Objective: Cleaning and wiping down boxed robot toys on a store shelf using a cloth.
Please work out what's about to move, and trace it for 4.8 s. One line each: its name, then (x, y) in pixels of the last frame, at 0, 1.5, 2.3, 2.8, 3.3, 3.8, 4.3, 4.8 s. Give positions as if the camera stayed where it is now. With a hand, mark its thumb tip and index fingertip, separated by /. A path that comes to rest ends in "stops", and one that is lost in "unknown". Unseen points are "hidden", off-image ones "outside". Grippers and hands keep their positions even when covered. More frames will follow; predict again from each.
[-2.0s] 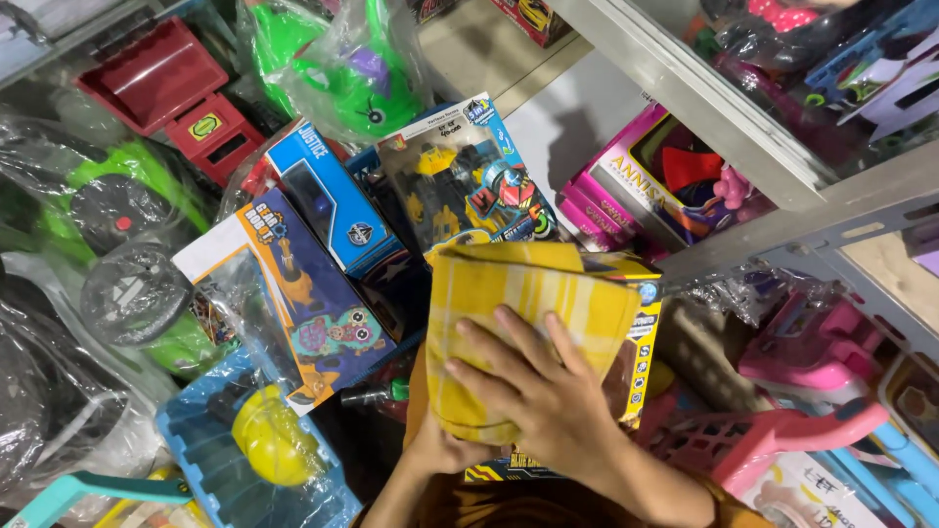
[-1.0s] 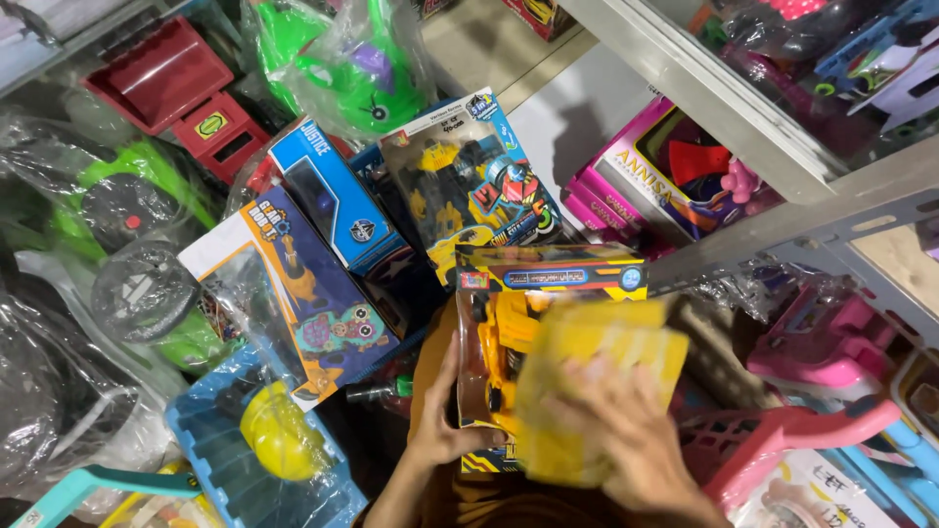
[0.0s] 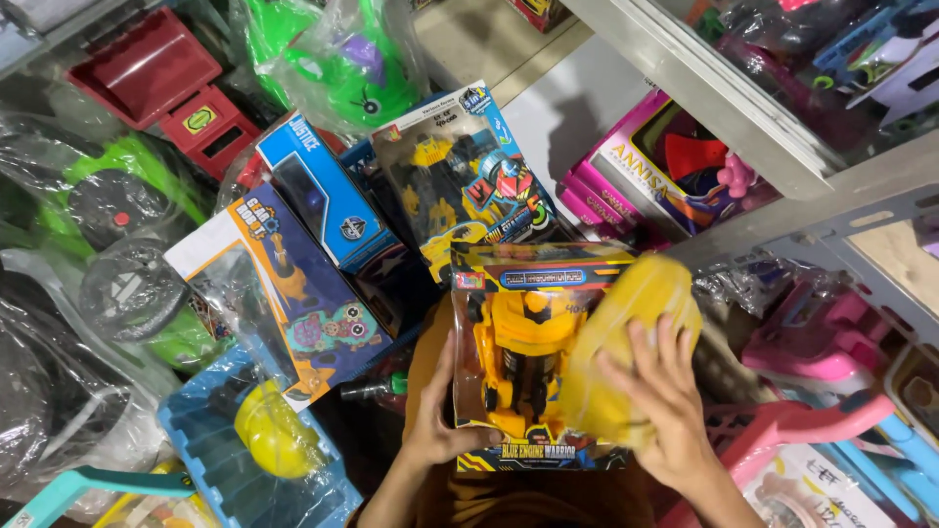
yellow plaid cloth: (628, 352) (545, 323) (595, 406) (621, 305) (571, 332) (536, 285) (561, 339) (576, 422)
left hand: (499, 439)/(456, 333) (500, 441)/(469, 348) (501, 439)/(454, 334) (498, 438)/(453, 333) (499, 439)/(456, 337) (500, 436)/(488, 373) (494, 431)/(458, 347) (492, 437)/(454, 337)
right hand: (608, 429)/(575, 384) (539, 394)/(476, 353) (586, 444)/(566, 402) (589, 382)/(581, 319) (566, 370)/(535, 319) (526, 369)/(466, 318) (554, 413)/(499, 373) (587, 451)/(541, 414)

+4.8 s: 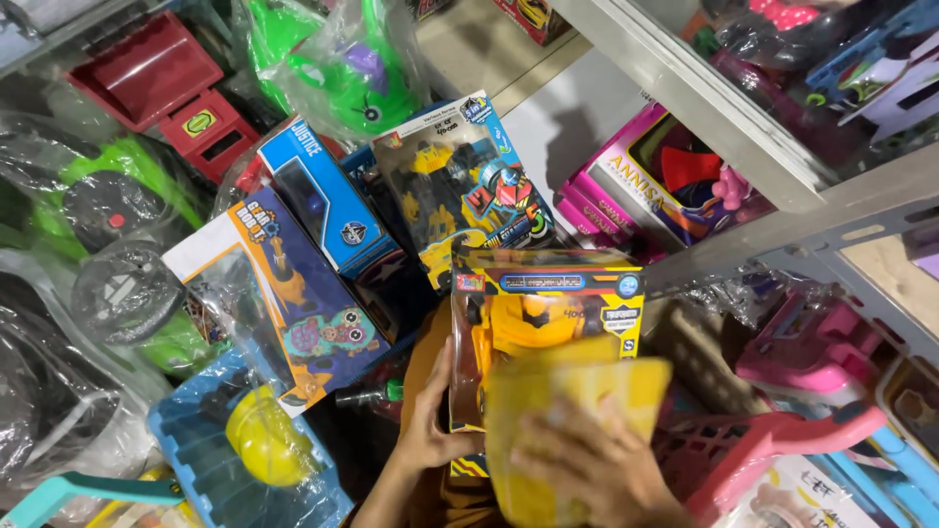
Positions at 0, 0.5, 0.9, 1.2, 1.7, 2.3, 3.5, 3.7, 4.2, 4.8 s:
yellow plaid cloth: (572, 431) (620, 377) (577, 419) (600, 321) (538, 309) (580, 361) (581, 457) (582, 467) (604, 420) (613, 323)
left hand: (488, 446)/(451, 344) (494, 446)/(455, 341) (489, 447)/(453, 343) (492, 447)/(454, 345) (490, 446)/(472, 366) (488, 443)/(450, 344) (464, 420)/(446, 342) (467, 418)/(448, 341) (466, 411)/(445, 338) (473, 416)/(448, 340)
right hand: (583, 461)/(538, 423) (594, 453)/(578, 399) (584, 454)/(540, 418) (596, 377)/(572, 330) (523, 391)/(458, 348) (577, 434)/(510, 400) (573, 506)/(534, 486) (581, 502)/(546, 479) (587, 493)/(547, 460) (593, 403)/(545, 364)

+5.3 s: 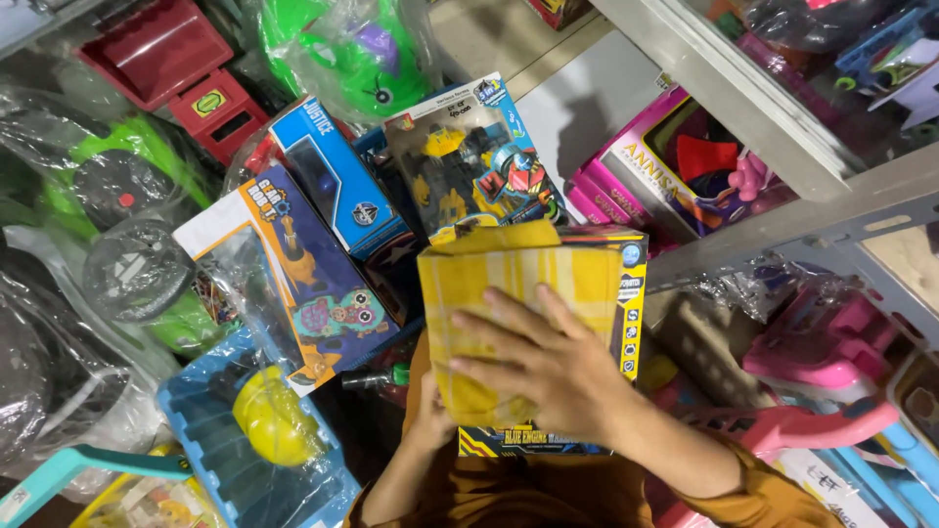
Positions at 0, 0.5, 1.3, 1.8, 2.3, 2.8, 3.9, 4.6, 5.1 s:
yellow plaid cloth: (516, 323) (570, 397) (529, 450) (513, 446) (519, 435) (594, 402) (567, 392) (533, 304) (532, 317)
left hand: (479, 400)/(471, 346) (471, 396)/(459, 317) (450, 366)/(456, 312) (472, 383)/(447, 320) (463, 376)/(452, 327) (465, 382)/(451, 324) (472, 389)/(460, 325) (472, 390)/(468, 333) (471, 384)/(466, 336)
right hand: (513, 382)/(468, 324) (575, 449)/(510, 405) (520, 512)/(467, 478) (500, 504)/(452, 467) (491, 484)/(462, 435) (553, 479)/(525, 428) (575, 439)/(513, 402) (533, 376)/(460, 334) (524, 364)/(468, 320)

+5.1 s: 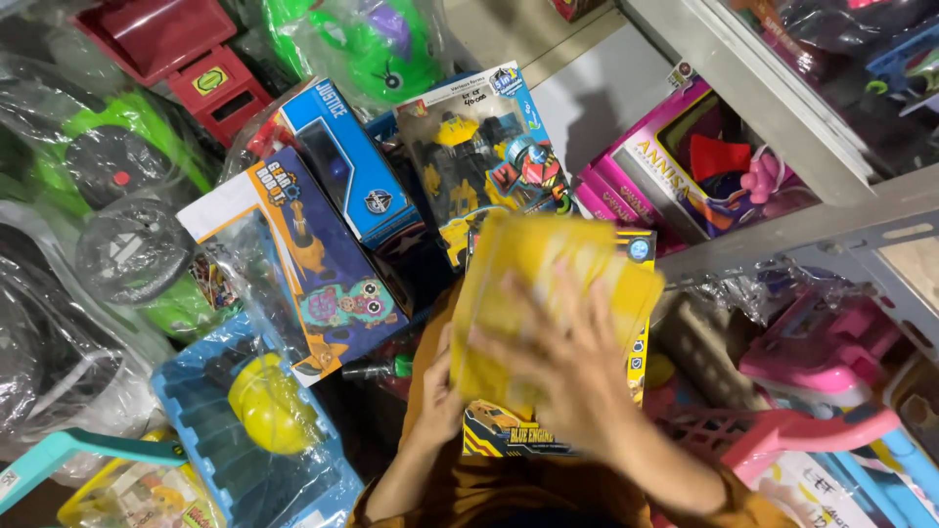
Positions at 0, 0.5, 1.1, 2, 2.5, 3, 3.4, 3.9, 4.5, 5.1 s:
yellow plaid cloth: (550, 314) (620, 374) (575, 453) (587, 378) (545, 290) (615, 273) (600, 386) (539, 447) (691, 397) (757, 395)
yellow Blue Engine Warrior robot box: (555, 343) (558, 344) (554, 341) (560, 348) (556, 347) (554, 347) (559, 351) (560, 350) (558, 354) (595, 339)
left hand: (480, 378)/(475, 329) (479, 379)/(466, 312) (477, 376)/(466, 314) (473, 387)/(465, 326) (472, 389)/(463, 329) (476, 386)/(467, 323) (476, 387)/(464, 319) (477, 391)/(465, 322) (477, 387)/(461, 320) (507, 358)/(494, 293)
right hand: (539, 361)/(485, 315) (607, 448)/(554, 402) (550, 507)/(507, 479) (558, 450)/(508, 406) (535, 356)/(487, 292) (584, 357)/(548, 293) (562, 462)/(511, 415) (519, 500)/(471, 462) (663, 423)/(672, 377) (771, 444)/(777, 391)

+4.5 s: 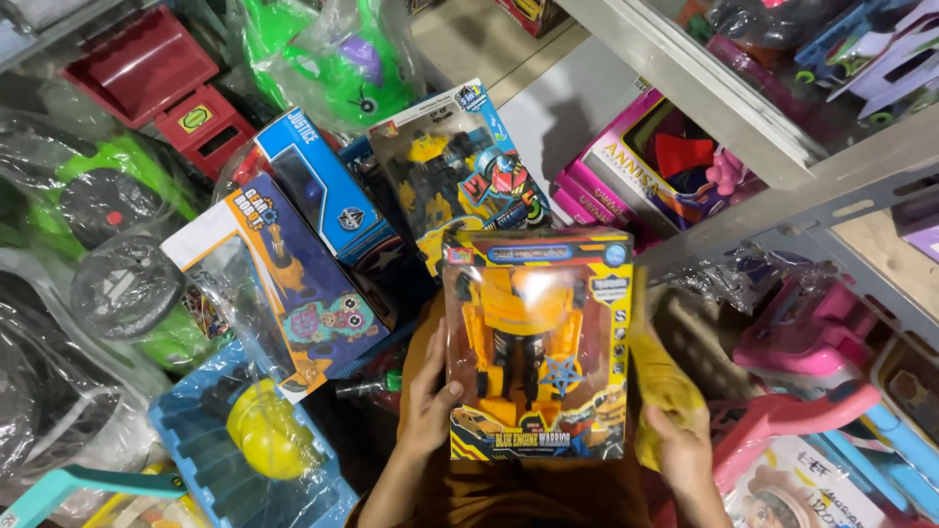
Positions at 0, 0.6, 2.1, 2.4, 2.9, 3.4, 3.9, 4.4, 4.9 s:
yellow plaid cloth: (668, 378) (730, 372) (611, 398) (573, 394) (564, 409) (565, 417) (572, 354) (581, 314) (600, 303)
yellow Blue Engine Warrior robot box: (537, 346) (569, 329) (562, 371) (558, 356) (548, 365) (548, 370) (543, 386) stops
left hand: (462, 382)/(445, 321) (487, 351)/(473, 292) (536, 474)/(508, 398) (533, 466)/(505, 399) (448, 396)/(466, 286) (486, 237)/(507, 234) (496, 237)/(510, 232) (497, 230)/(517, 232) (482, 215)/(523, 224)
right hand: (643, 406)/(649, 362) (746, 418)/(749, 367) (634, 488)/(619, 424) (598, 454)/(552, 401) outside/(536, 462) outside/(540, 475) (595, 471)/(539, 430) (621, 407)/(541, 356) (628, 408)/(563, 343)

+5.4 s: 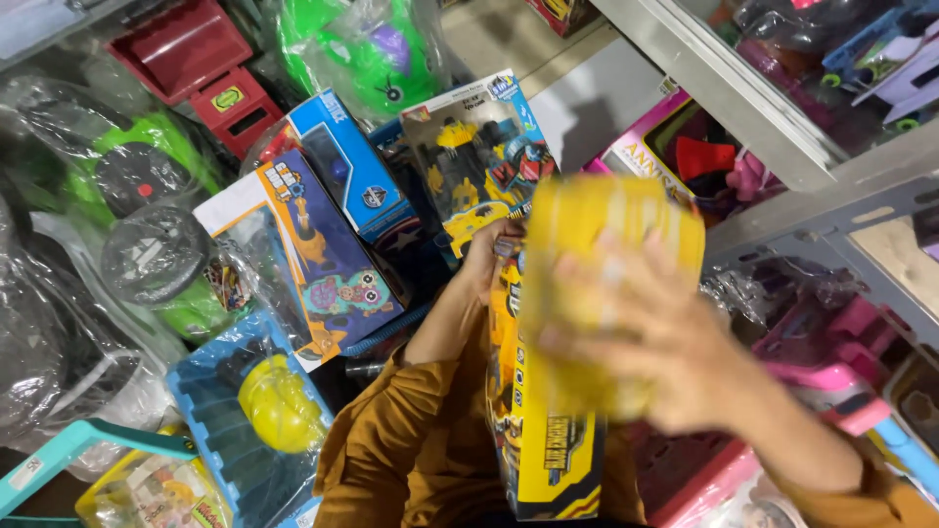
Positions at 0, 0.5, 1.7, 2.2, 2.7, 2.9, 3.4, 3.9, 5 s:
yellow plaid cloth: (610, 296) (554, 419) (599, 363) (539, 387) (568, 412) (596, 436) (588, 475) (565, 471) (589, 373)
left hand: (516, 226)/(535, 234) (518, 228)/(542, 234) (518, 231)/(542, 237) (516, 230)/(543, 236) (520, 230)/(548, 236) (520, 232)/(545, 237) (518, 230)/(543, 236) (519, 225)/(545, 233) (501, 241)/(512, 207)
right hand: (610, 388)/(556, 337) (593, 521)/(521, 472) (604, 502)/(544, 445) (575, 444)/(520, 413) (608, 510)/(551, 448) outside/(567, 511) outside outside/(554, 524) (653, 478)/(562, 399)

